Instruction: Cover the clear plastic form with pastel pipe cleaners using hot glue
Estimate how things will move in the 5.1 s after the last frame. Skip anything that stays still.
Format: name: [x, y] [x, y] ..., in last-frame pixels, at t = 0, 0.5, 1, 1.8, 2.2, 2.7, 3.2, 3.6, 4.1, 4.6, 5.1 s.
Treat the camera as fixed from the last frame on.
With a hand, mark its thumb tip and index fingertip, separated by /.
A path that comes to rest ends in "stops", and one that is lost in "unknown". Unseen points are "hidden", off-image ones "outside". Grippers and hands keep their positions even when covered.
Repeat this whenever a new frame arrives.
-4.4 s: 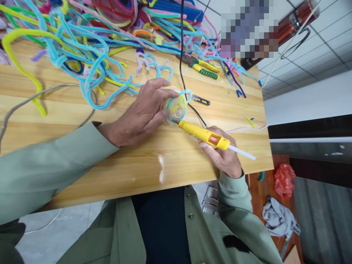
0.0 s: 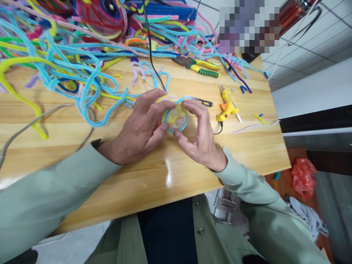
right hand: [166, 135]/[174, 103] [166, 133]/[176, 100] [169, 134]/[178, 102] [167, 132]/[177, 100] [168, 132]/[177, 102] [167, 132]/[175, 104] [169, 133]/[177, 104] [173, 133]/[177, 104] [182, 104]/[179, 99] [177, 103]/[181, 108] [175, 103]/[181, 109]

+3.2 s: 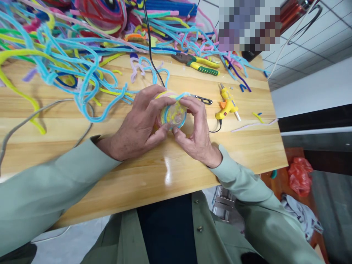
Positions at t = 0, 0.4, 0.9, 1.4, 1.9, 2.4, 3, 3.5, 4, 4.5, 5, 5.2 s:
left hand: [168, 125]/[177, 101] [169, 125]/[176, 102] [165, 123]/[176, 101] [165, 125]/[177, 99] [166, 125]/[179, 107] [166, 125]/[177, 108] [165, 125]/[177, 109] [166, 125]/[176, 108] [167, 126]/[178, 108] [166, 127]/[179, 113] [167, 129]/[180, 114] [168, 130]/[180, 107]
right hand: [169, 130]/[177, 100] [172, 129]/[177, 100] [181, 100]/[178, 96] [177, 100]/[180, 105] [175, 99]/[180, 106] [177, 125]/[165, 118] [181, 124]/[170, 116] [179, 124]/[166, 113] [174, 130]/[165, 123] [194, 108]/[193, 102] [187, 109]/[189, 114] [186, 110]/[190, 116]

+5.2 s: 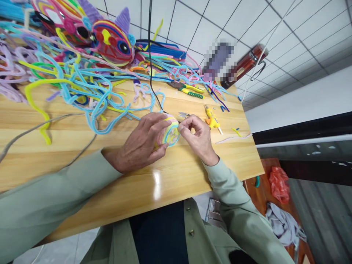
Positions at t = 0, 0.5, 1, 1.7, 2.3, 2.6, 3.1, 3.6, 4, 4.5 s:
left hand: [164, 141]/[174, 124] [165, 142]/[175, 128] [165, 142]/[174, 126] [169, 143]/[170, 119] [163, 133]/[162, 127] [159, 132]/[162, 127] [160, 133]/[166, 127] [163, 134]/[168, 123] [163, 135]/[168, 125] [164, 135]/[169, 130]
right hand: [179, 126]/[182, 131] [174, 127]/[180, 125] [176, 124]/[180, 124] [175, 124]/[171, 125] [175, 129]/[169, 129] [175, 131]/[174, 130] [176, 135]/[171, 132] [175, 135]/[170, 131] [178, 135]/[170, 131] [181, 134]/[169, 130]

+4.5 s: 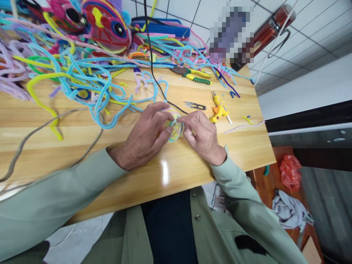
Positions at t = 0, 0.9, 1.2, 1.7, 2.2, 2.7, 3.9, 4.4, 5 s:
left hand: [170, 128]/[174, 122] [171, 128]/[175, 120] [172, 129]/[174, 124] [172, 129]/[174, 123] [172, 130]/[176, 125] [173, 131]/[176, 120] [170, 124]/[171, 114] [173, 126]/[168, 109] [172, 124]/[166, 113]

